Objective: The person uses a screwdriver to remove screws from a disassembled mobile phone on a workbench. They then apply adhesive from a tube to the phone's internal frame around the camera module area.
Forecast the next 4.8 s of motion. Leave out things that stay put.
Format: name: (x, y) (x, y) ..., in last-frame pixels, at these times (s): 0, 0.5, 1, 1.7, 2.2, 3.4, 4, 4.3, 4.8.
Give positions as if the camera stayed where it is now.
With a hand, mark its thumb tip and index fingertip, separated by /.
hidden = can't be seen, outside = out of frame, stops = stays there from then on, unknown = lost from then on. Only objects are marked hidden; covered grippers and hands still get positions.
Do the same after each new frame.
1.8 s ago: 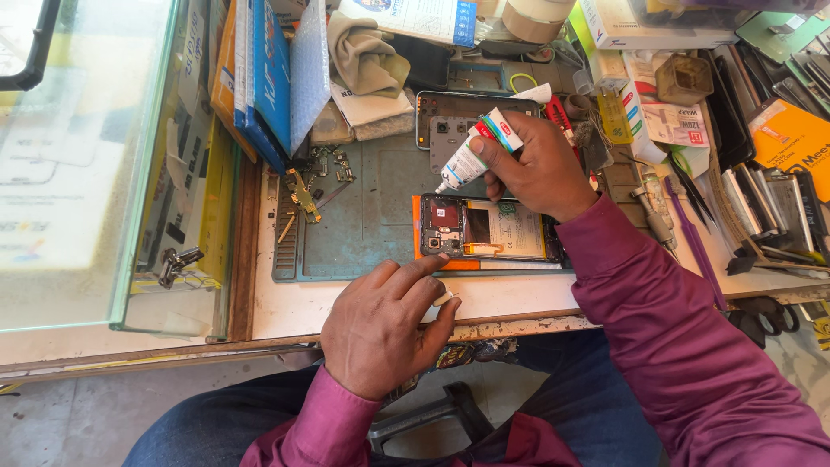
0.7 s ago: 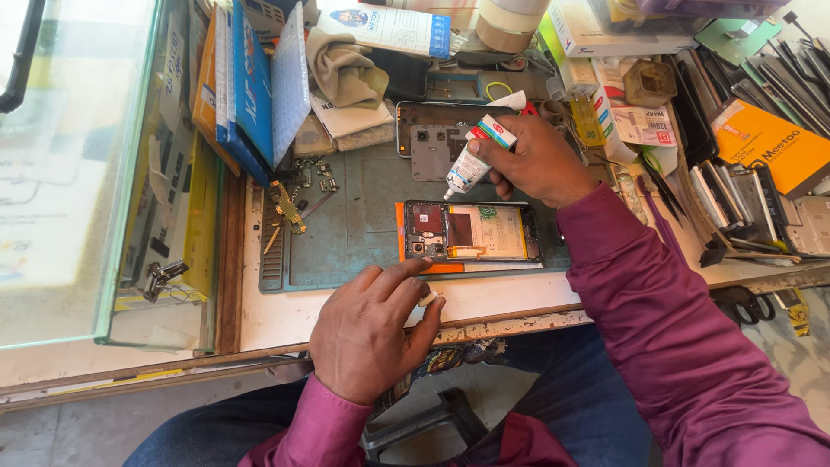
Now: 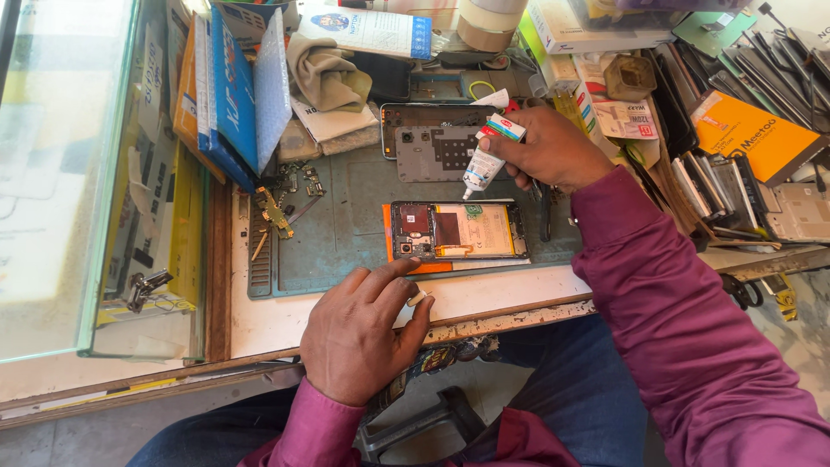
white adhesive tube: (492, 154) (519, 153) (529, 156) (558, 158) (572, 184) (582, 230) (586, 242) (540, 262) (461, 264)
small white tube cap: (416, 298) (418, 296) (419, 295) (420, 295) (419, 295) (421, 297) (397, 286) (398, 296) (397, 301)
left hand: (424, 301)/(409, 296) (426, 299)/(409, 294) (427, 298)/(410, 294) (428, 297)/(412, 293) (428, 297)/(411, 293) (429, 300)/(413, 295) (407, 289)/(392, 285) (406, 298)/(390, 293) (406, 302)/(390, 296)
right hand: (482, 144)/(490, 157) (508, 141)/(519, 156) (521, 143)/(534, 159) (552, 148)/(557, 163) (568, 174)/(570, 185) (585, 216)/(579, 229) (600, 235)/(583, 241) (543, 270)/(540, 262) (460, 268)/(463, 259)

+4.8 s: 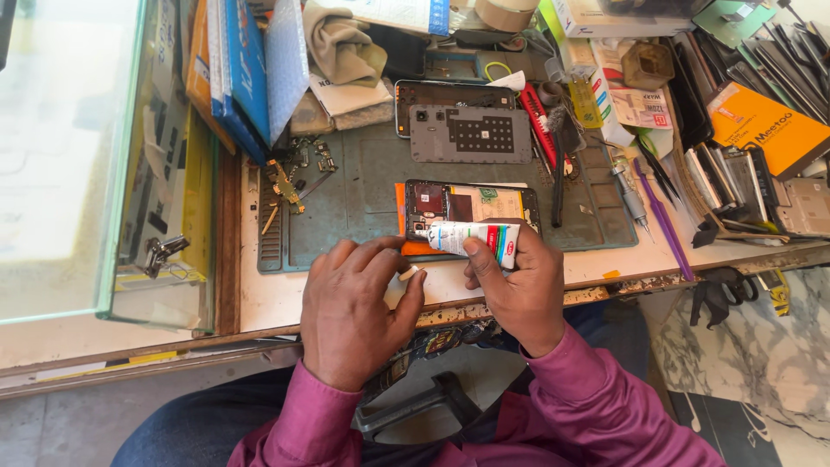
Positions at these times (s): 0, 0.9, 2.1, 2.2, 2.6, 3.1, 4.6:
white adhesive tube: (472, 240) (466, 241) (489, 245) (491, 245) (502, 248) (520, 252) (553, 255)
right hand: (470, 244)/(473, 236) (465, 243)/(468, 240) (487, 245)/(490, 244) (489, 246)/(491, 245) (499, 249)/(503, 250) (518, 252)/(523, 253) (552, 253)/(554, 255)

